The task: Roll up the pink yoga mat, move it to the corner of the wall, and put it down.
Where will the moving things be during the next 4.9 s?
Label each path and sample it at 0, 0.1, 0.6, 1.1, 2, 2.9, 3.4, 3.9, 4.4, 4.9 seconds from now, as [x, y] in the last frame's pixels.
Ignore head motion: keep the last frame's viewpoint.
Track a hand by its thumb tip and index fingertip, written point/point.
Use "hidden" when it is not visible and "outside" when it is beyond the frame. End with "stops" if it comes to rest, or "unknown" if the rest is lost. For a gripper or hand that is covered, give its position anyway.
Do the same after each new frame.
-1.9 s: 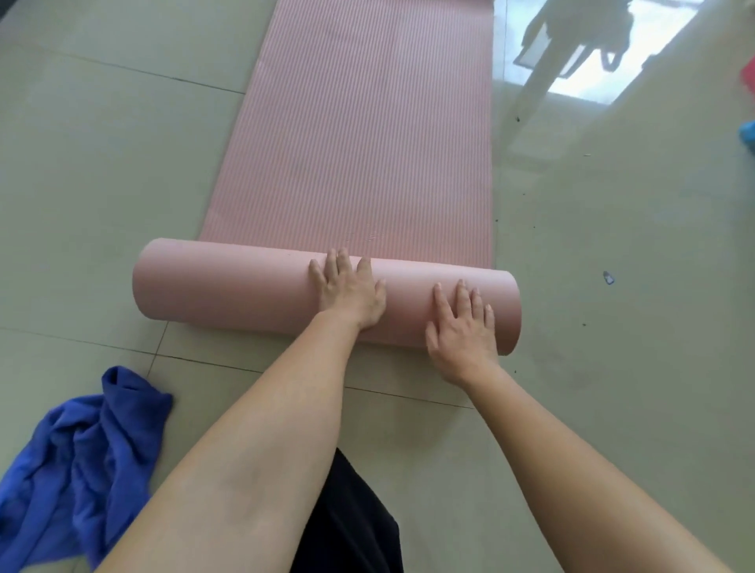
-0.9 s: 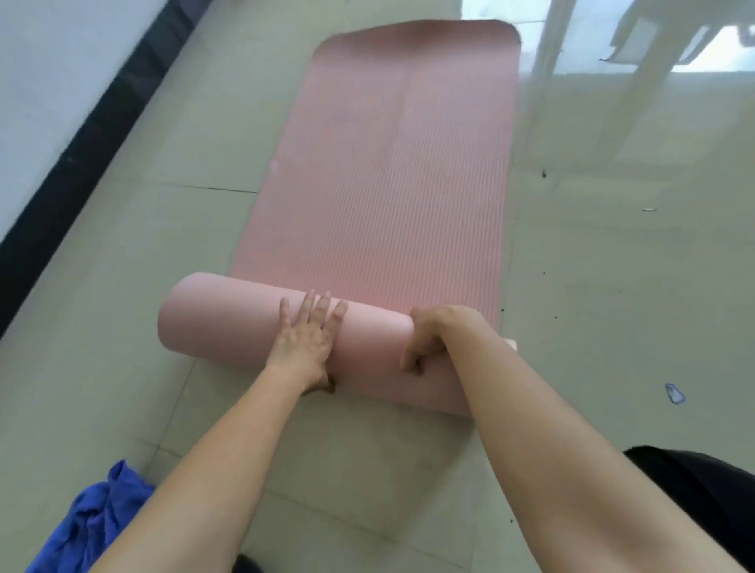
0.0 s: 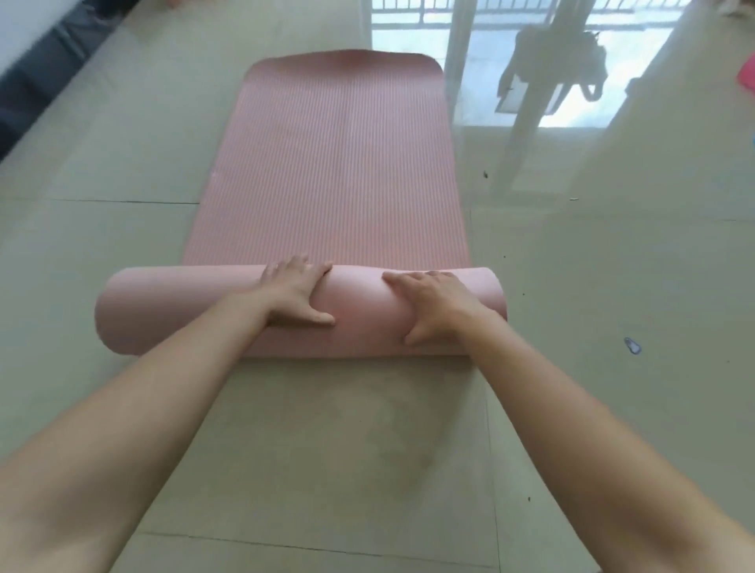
pink yoga mat: [324, 230] [324, 220] [323, 218] [326, 255] [325, 234] [329, 281] [330, 271] [338, 325] [328, 282] [321, 242]
left hand: [334, 330]/[327, 261] [335, 346]/[323, 253] [313, 325]/[330, 262] [322, 353]/[339, 312] [317, 324]/[322, 261] [311, 297]/[288, 268] [325, 337]/[310, 259] [331, 308]/[336, 283] [347, 228]/[331, 219] [357, 279]/[332, 198]
right hand: [401, 341]/[385, 272] [397, 320]/[392, 251] [413, 322]/[383, 261] [430, 346]/[400, 277] [403, 321]/[393, 253] [380, 365]/[375, 265] [414, 349]/[392, 263] [421, 324]/[419, 260] [407, 328]/[412, 254] [412, 268]/[477, 219]

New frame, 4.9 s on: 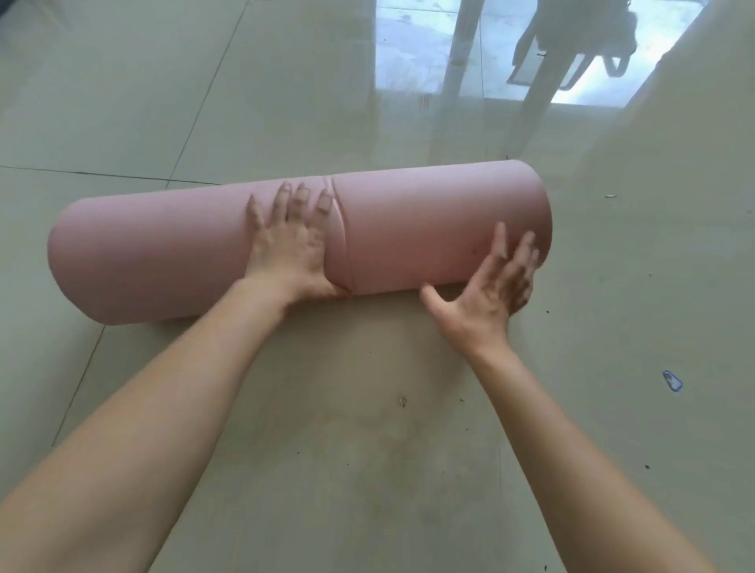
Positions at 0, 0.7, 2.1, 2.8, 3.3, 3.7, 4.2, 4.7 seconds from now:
pink yoga mat: [307, 245] [315, 225] hidden hidden hidden hidden hidden hidden
left hand: [351, 292]/[323, 186] [339, 287]/[304, 178] unknown
right hand: [420, 282]/[507, 225] [500, 175]/[509, 202] unknown

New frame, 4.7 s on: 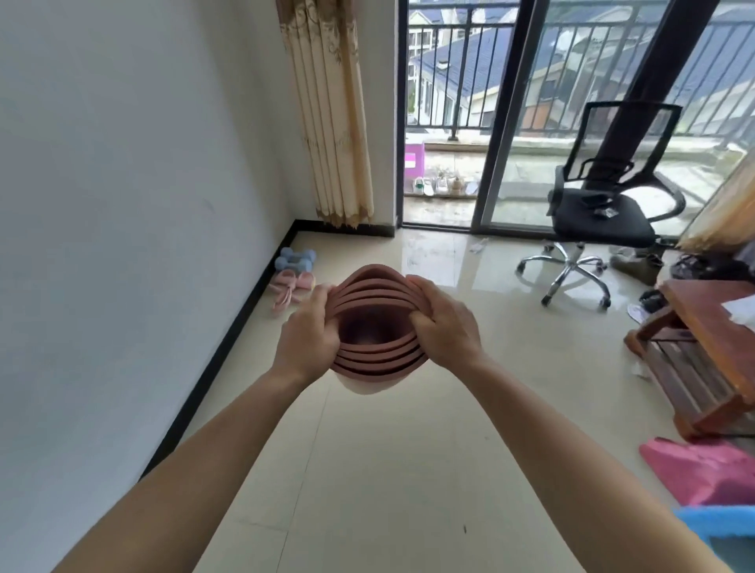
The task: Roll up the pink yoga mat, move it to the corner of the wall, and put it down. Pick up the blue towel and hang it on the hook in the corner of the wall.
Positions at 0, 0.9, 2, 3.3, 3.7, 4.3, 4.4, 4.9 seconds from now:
pink yoga mat: [375, 331] [336, 165] [287, 146] [286, 180] [294, 183] [294, 183] [294, 183] hidden
left hand: [337, 313]/[340, 285] [315, 128]/[317, 119] [273, 121]/[271, 123] [273, 157]/[265, 157] [253, 105]/[243, 99] [213, 66]/[193, 53] [224, 75]/[205, 62] [293, 102]/[284, 95]
right hand: [418, 309]/[406, 276] [351, 130]/[347, 119] [291, 116]/[289, 112] [293, 152]/[292, 153] [273, 108]/[271, 98] [219, 61]/[208, 43] [219, 69]/[206, 53] [251, 104]/[229, 86]

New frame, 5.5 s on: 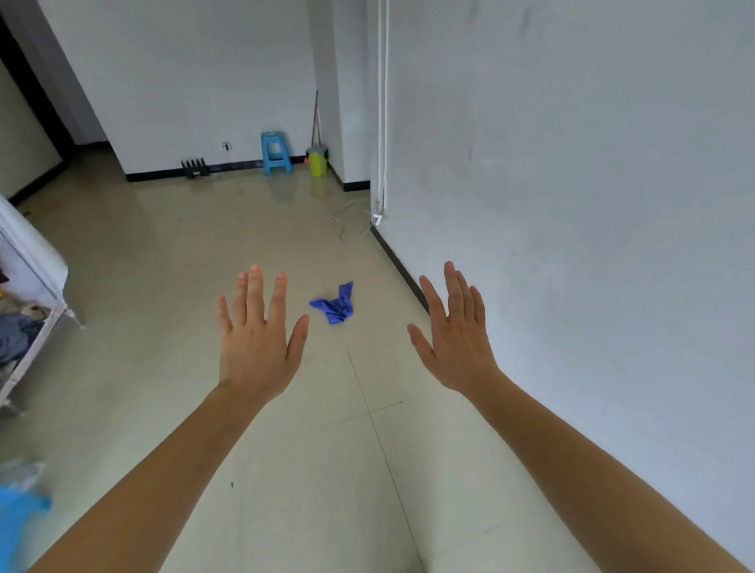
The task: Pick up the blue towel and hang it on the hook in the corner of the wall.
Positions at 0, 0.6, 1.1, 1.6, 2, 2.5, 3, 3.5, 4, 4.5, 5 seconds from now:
blue towel: [335, 306] [335, 306] [335, 306] [335, 306] [335, 306] [335, 306] [326, 304] [321, 221] [329, 167] [339, 172] [334, 233]
left hand: [301, 318]/[277, 282] [256, 188]/[241, 169] [255, 157]/[250, 146] [300, 174]/[298, 168] [314, 217]/[313, 218] [326, 298]/[328, 297] [308, 299]/[309, 299] [303, 206]/[304, 206] [314, 156]/[315, 159] [344, 157]/[354, 156] [371, 190]/[368, 194]
right hand: [415, 325]/[429, 279] [315, 204]/[321, 180] [300, 171]/[306, 152] [332, 185]/[341, 175] [339, 228]/[344, 225] [343, 307]/[343, 302] [340, 307]/[341, 304] [343, 214]/[344, 217] [338, 148]/[342, 145] [351, 139]/[353, 145] [348, 213]/[363, 209]

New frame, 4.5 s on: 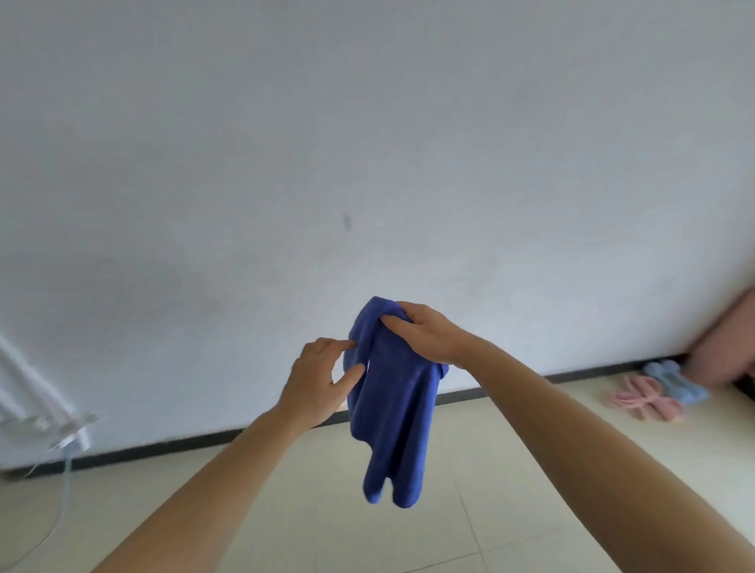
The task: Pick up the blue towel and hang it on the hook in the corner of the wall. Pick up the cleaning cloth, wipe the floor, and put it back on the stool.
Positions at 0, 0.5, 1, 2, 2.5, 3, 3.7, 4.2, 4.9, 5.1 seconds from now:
blue towel: [393, 396] [732, 423] outside outside outside outside outside outside hidden hidden
left hand: [359, 363]/[357, 344] [668, 326]/[677, 333] outside outside outside outside outside outside outside outside
right hand: [388, 314]/[378, 323] outside outside outside outside outside outside outside outside outside

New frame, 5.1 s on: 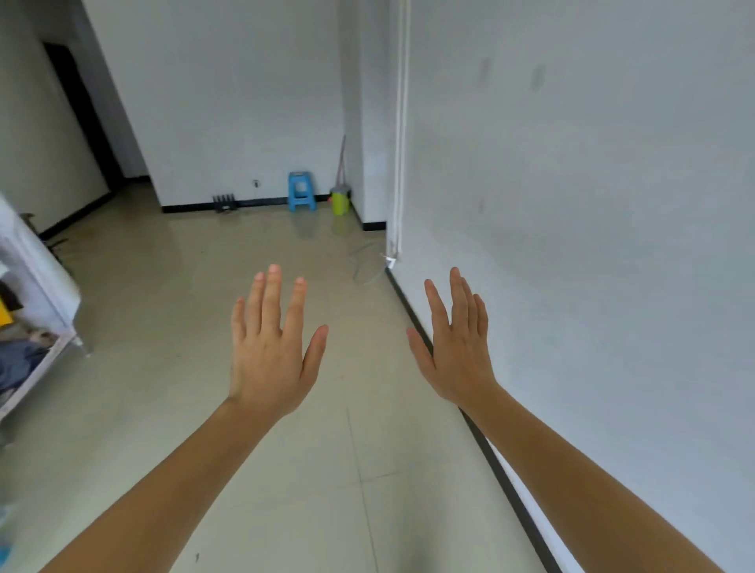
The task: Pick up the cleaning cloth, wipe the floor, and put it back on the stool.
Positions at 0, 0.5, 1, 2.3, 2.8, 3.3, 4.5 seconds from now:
left hand: [320, 327]/[295, 285] [273, 194]/[258, 173] [224, 159]/[213, 145] [239, 128]/[235, 121] [254, 130]/[250, 124] [253, 125]/[250, 121] [283, 138]/[283, 137]
right hand: [414, 327]/[431, 283] [326, 202]/[334, 179] [270, 171]/[275, 155] [261, 135]/[265, 127] [272, 134]/[276, 127] [269, 131]/[271, 126] [295, 142]/[298, 142]

